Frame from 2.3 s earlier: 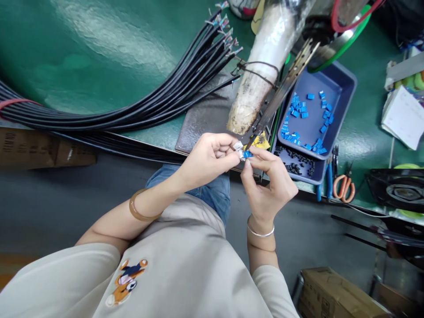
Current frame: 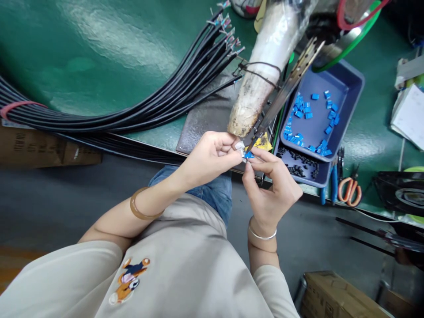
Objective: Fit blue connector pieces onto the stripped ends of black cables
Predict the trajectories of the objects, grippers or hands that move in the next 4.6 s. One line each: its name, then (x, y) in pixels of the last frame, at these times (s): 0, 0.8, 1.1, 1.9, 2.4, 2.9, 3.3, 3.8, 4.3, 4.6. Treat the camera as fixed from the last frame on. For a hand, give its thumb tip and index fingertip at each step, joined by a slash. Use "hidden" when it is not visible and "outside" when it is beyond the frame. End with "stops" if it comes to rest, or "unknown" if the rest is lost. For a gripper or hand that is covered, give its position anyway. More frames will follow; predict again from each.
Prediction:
black cable with stripped end: (227, 153) (227, 162) (228, 191) (214, 170) (225, 174) (224, 173) (222, 174) (220, 168) (221, 156) (222, 155)
blue connector piece: (249, 155) (248, 162) (256, 195) (245, 175) (251, 175) (250, 175) (251, 172) (248, 166) (250, 156) (252, 154)
thin solder wire: hidden hidden (278, 167) hidden hidden hidden (271, 161) (270, 161) (252, 166) (253, 162)
left hand: (242, 158)/(237, 162) (242, 164)/(237, 170) (239, 189)/(241, 191) (230, 178)/(231, 179) (234, 175)/(234, 178) (238, 177)/(240, 173) (236, 177)/(238, 177) (237, 170)/(231, 168) (237, 158)/(234, 156) (239, 156)/(236, 155)
right hand: (248, 167)/(248, 169) (249, 171)/(250, 173) (306, 184)/(309, 190) (250, 171)/(254, 176) (254, 180)/(253, 169) (247, 179)/(246, 178) (260, 173)/(258, 172) (271, 174)/(274, 164) (248, 171)/(251, 173) (253, 169)/(256, 175)

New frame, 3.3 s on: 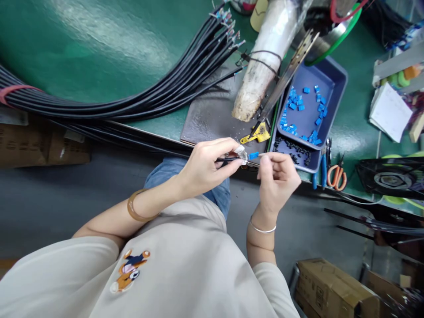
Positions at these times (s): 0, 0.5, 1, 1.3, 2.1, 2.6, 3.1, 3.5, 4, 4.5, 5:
black cable with stripped end: (227, 159) (224, 153) (225, 143) stops
blue connector piece: (253, 155) (250, 150) (252, 142) (254, 140) (251, 139) (253, 142) (254, 139) (251, 143) stops
thin solder wire: (270, 146) (270, 145) (254, 151) (254, 147) (251, 147) (251, 146) (251, 145) (272, 138) (274, 131) (275, 126) (276, 128)
left hand: (240, 161)/(242, 161) (240, 155)/(235, 153) (240, 144)/(237, 143) (242, 142)/(239, 140) (238, 145)/(237, 141) (241, 144)/(240, 147) (242, 140)/(242, 143) (240, 145)/(238, 147) stops
right hand: (261, 157)/(259, 158) (272, 157)/(274, 148) (250, 156)/(253, 157) (255, 154)/(258, 158) (252, 155)/(255, 159) (250, 156)/(252, 156) stops

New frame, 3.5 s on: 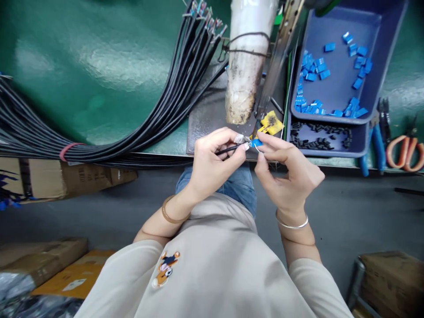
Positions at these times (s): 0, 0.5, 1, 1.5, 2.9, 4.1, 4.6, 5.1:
black cable with stripped end: (227, 150) (225, 151) (226, 148) (227, 148) (227, 165) (228, 150) (228, 148) (229, 154)
blue connector piece: (256, 143) (256, 142) (257, 138) (257, 141) (258, 160) (256, 143) (258, 140) (257, 147)
thin solder wire: (282, 133) (283, 124) (283, 118) (285, 119) (270, 153) (285, 126) (285, 119) (284, 124)
left hand: (245, 147)/(243, 151) (245, 147)/(244, 147) (243, 145)/(242, 146) (243, 148)/(241, 148) (246, 167)/(244, 170) (249, 148)/(246, 152) (251, 145)/(247, 148) (252, 153)/(247, 156)
right hand: (261, 157)/(260, 160) (260, 158)/(258, 160) (261, 155)/(257, 158) (260, 156)/(260, 159) (270, 164)/(267, 164) (259, 157)/(261, 160) (258, 154)/(262, 155) (261, 159)/(265, 162)

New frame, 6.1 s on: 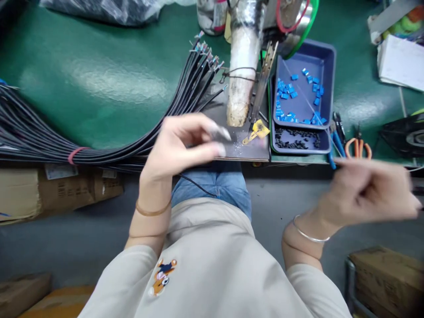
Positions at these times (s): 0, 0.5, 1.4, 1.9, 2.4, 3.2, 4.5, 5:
thin solder wire: (288, 118) (298, 105) (258, 130) (258, 127) (259, 127) (257, 133) (260, 134) (268, 135)
black cable with stripped end: hidden (224, 159) (228, 162) (229, 164) (227, 162) (226, 161) (223, 163) (219, 173)
small black plastic piece: hidden hidden (250, 158) (249, 156) (250, 154) (252, 153) (255, 157) (267, 153)
left hand: (221, 147)/(216, 140) (241, 161)/(236, 162) (249, 164)/(239, 164) (243, 160)/(240, 164) (243, 158)/(238, 164) (242, 158)/(239, 158) (243, 161)/(241, 163) (233, 166)/(234, 174)

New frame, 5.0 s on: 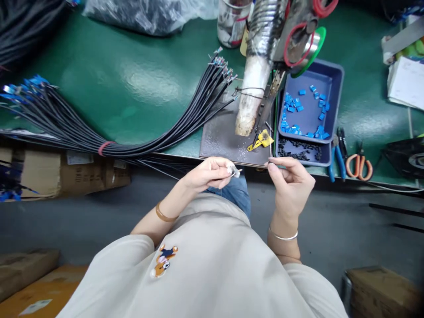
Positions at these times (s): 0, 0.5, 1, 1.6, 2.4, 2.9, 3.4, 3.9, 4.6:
thin solder wire: (271, 146) (269, 134) (272, 139) (274, 138) (270, 137) (269, 135) stops
black cable with stripped end: (224, 175) (231, 164) (232, 172) (233, 170) (233, 164) (233, 166) stops
small black plastic piece: (269, 162) (253, 160) (249, 166) (249, 166) (249, 163) (248, 167) (249, 164) stops
left hand: (237, 170)/(237, 177) (248, 165)/(248, 166) (249, 172)/(247, 173) (249, 172)/(243, 173) (253, 165)/(246, 166) (250, 170)/(244, 170) (250, 167)/(246, 167) (249, 169)/(244, 170) (248, 168)/(243, 171)
right hand: (268, 163)/(269, 159) (255, 161)/(251, 159) (252, 165)/(252, 170) (251, 166)/(255, 168) (261, 161)/(258, 164) (251, 166)/(251, 168) (255, 164)/(256, 168) (249, 165)/(250, 167) (250, 166)/(253, 170)

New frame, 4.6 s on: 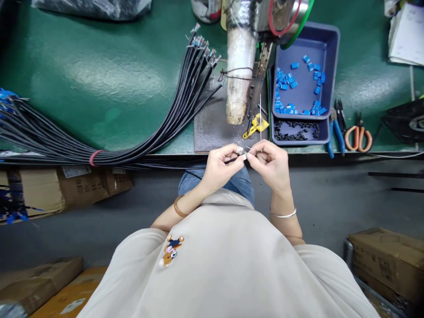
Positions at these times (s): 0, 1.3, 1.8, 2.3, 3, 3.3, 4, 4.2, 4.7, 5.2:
thin solder wire: (260, 119) (260, 125) (262, 127) (264, 125) (263, 126) (264, 129) (299, 82) (286, 99) (293, 78) (259, 132)
black cable with stripped end: (231, 160) (230, 157) (230, 158) (232, 159) (230, 153) (230, 154) (216, 164) (216, 159) (231, 152) (234, 148)
small black plastic piece: (246, 151) (243, 158) (241, 159) (245, 152) (242, 150) (242, 151) (224, 161) (225, 155) (242, 152) (245, 148)
blue connector piece: hidden hidden hidden hidden hidden hidden hidden hidden (303, 90) (263, 142)
left hand: (245, 157)/(241, 160) (244, 161)/(238, 162) (241, 161)/(236, 163) (246, 157)/(243, 160) (247, 151)/(238, 155) (245, 153)/(239, 156) (225, 164)/(219, 166) (226, 158)/(221, 158) (245, 153)/(239, 155) (250, 151)/(242, 152)
right hand: (247, 155)/(250, 158) (248, 158)/(244, 158) (247, 160)/(244, 160) (256, 152)/(255, 154) (249, 158)/(243, 150) (263, 154)/(261, 143) (301, 108)/(306, 109) (290, 103)/(297, 104) (299, 91)/(302, 94) (265, 146)/(267, 148)

